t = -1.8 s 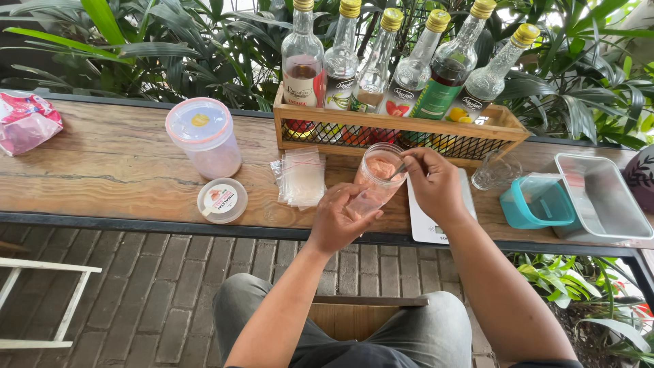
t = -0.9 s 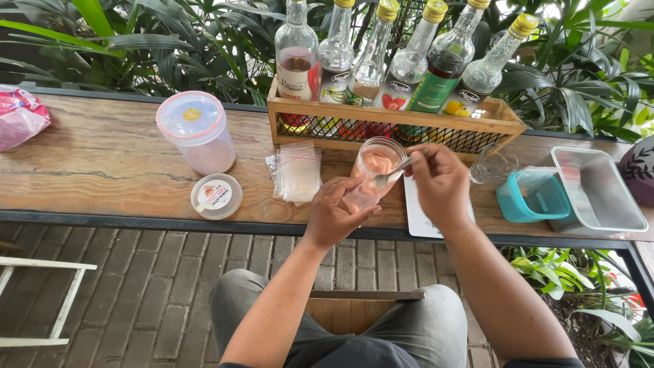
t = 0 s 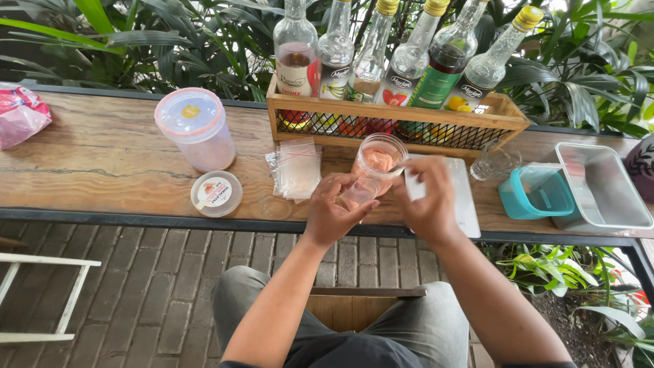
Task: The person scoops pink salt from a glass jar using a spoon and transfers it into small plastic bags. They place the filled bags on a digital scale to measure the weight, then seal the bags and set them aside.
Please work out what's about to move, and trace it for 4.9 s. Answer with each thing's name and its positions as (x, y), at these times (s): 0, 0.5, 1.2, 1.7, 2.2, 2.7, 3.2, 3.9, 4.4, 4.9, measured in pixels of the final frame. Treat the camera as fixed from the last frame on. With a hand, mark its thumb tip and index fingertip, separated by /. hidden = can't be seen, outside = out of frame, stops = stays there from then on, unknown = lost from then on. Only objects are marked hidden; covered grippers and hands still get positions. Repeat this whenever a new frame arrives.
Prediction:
small clear zip bag: (359, 193) (376, 204) (447, 194) (448, 192) (448, 192) (448, 192) (448, 192) (449, 191) (443, 218) (432, 247)
left hand: (377, 203)/(358, 178) (382, 213)/(362, 176) (369, 202)/(363, 176) (369, 201)/(366, 182) (357, 191)/(358, 211) (364, 201)/(368, 189) (367, 199)/(351, 219) (370, 202)/(372, 199) (382, 218)/(385, 212) (422, 245)/(422, 235)
right hand: (393, 177)/(400, 163) (395, 195)/(394, 196) (475, 181)/(474, 182) (494, 199)/(489, 202) (498, 204)/(488, 217) (496, 204)/(487, 216) (497, 200)/(487, 209) (470, 182)/(472, 179) (447, 228)/(446, 228) (440, 252)/(445, 255)

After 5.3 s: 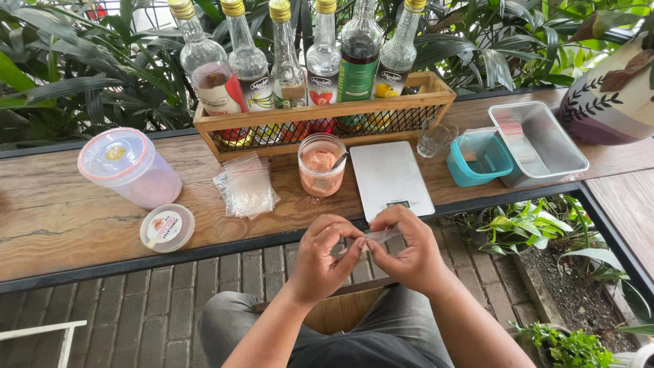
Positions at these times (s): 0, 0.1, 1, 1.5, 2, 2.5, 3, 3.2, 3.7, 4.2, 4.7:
small clear zip bag: (374, 237) (369, 241) (370, 245) (372, 245) (369, 242) (372, 245) (472, 169) (493, 142) (476, 147) stops
left hand: (363, 239)/(361, 238) (363, 239)/(362, 241) (364, 245)/(364, 245) (357, 241)/(358, 244) (349, 239)/(349, 241) (354, 241)/(354, 243) (317, 222)/(316, 213) (303, 204)/(303, 197) (305, 207)/(303, 197) (305, 204)/(308, 210) (286, 195)/(287, 189)
right hand: (369, 241)/(375, 227) (368, 240)/(372, 236) (371, 244)/(374, 247) (380, 242)/(379, 242) (386, 240)/(388, 242) (385, 244)/(385, 245) (497, 164)/(493, 162) (519, 134)/(516, 135) (492, 139)/(490, 135) (476, 135)/(474, 138) (372, 217)/(366, 210)

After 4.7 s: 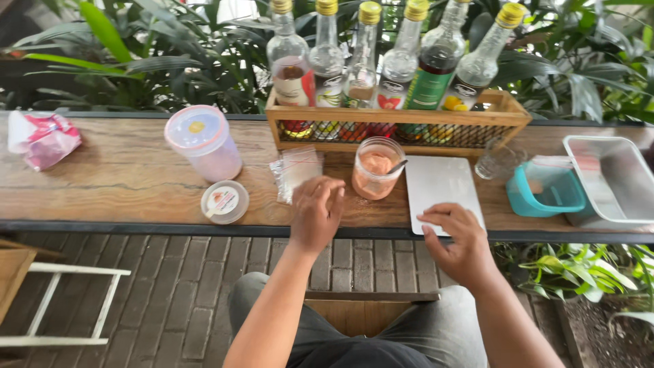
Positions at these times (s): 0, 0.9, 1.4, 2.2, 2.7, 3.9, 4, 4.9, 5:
small clear zip bag: hidden (293, 172) (320, 194) (374, 241) (381, 237) (380, 247) (380, 251) (381, 248) (377, 239)
left hand: (340, 190)/(342, 186) (284, 171)/(287, 160) (318, 199)/(317, 189) (377, 232)/(379, 227) (375, 228)/(381, 228) (404, 276)/(393, 227) (400, 264)/(395, 231) (393, 254)/(390, 230) (392, 254)/(384, 224)
right hand: (424, 227)/(419, 219) (414, 251)/(406, 245) (406, 253)/(399, 248) (387, 231)/(385, 230) (384, 237)/(396, 247) (392, 248)/(395, 249) (389, 250)/(394, 251) (387, 256)/(380, 233) (391, 254)/(382, 237)

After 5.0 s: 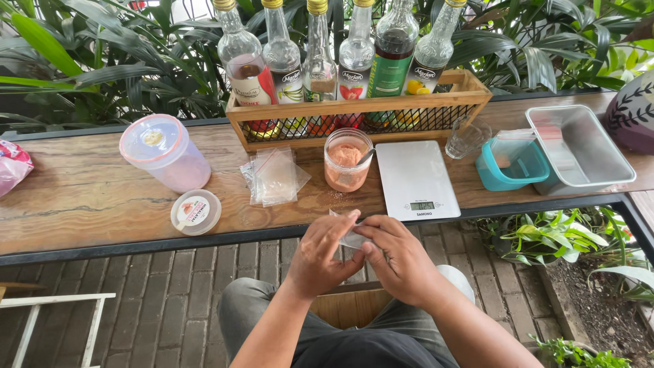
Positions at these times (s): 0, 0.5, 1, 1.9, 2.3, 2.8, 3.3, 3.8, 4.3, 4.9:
metal spoon: (365, 157) (365, 157) (365, 157) (346, 162) (360, 151) (368, 140) (369, 141) (370, 140) (340, 177) (346, 162)
small clear zip bag: (349, 233) (347, 233) (330, 197) (322, 194) stops
left hand: (365, 246)/(354, 218) (359, 240)/(351, 215) (346, 200)/(326, 180) (339, 198)/(319, 176) (342, 199)/(323, 178) (343, 198)/(325, 175) (344, 199)/(324, 172) (344, 198)/(325, 172) (343, 197)/(324, 172) (338, 195)/(321, 174)
right hand: (364, 247)/(356, 231) (365, 247)/(358, 227) (384, 175)/(392, 161) (346, 161)/(345, 161) (369, 135)/(361, 140) (391, 122)/(378, 127) (391, 122)/(379, 127) (394, 122)/(382, 127) (353, 175)/(342, 172) (347, 158)/(346, 160)

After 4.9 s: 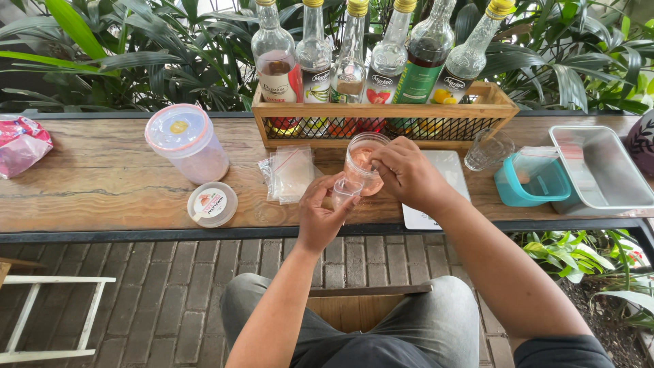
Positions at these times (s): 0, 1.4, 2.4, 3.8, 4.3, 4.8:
metal spoon: (372, 167) (369, 174) (383, 158) (379, 171) (377, 163) (380, 165)
right hand: (373, 162)/(370, 164) (384, 176)/(373, 175) (396, 144)/(386, 145) (403, 169)/(387, 169) (384, 164)/(376, 162) (385, 156)/(378, 157)

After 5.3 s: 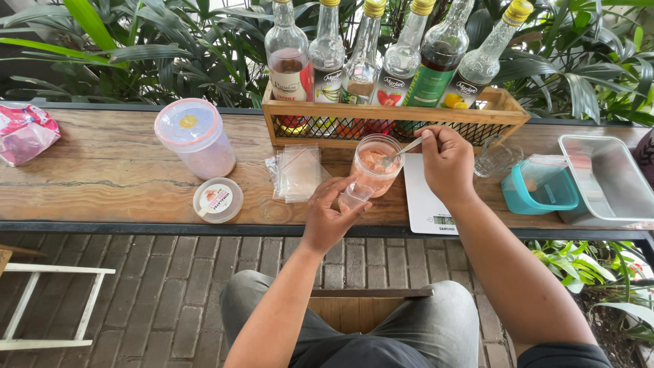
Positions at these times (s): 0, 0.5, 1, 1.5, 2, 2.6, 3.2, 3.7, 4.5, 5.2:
metal spoon: (405, 149) (403, 154) (382, 181) (382, 167) (392, 163) (410, 149) (371, 189) (400, 155) (381, 168) (407, 149)
left hand: (371, 205)/(355, 178) (370, 205)/(355, 177) (372, 205)/(356, 175) (370, 204)/(353, 176) (371, 204)/(354, 177) (370, 204)/(354, 177) (372, 206)/(355, 177) (371, 206)/(354, 178) (360, 196)/(345, 172) (369, 207)/(351, 177)
right hand: (431, 132)/(418, 135) (430, 135)/(416, 138) (398, 181)/(389, 181) (385, 164)/(382, 161) (400, 151)/(392, 152) (437, 133)/(423, 135) (379, 192)/(373, 189) (420, 148)/(409, 145) (384, 161)/(379, 161) (438, 134)/(425, 135)

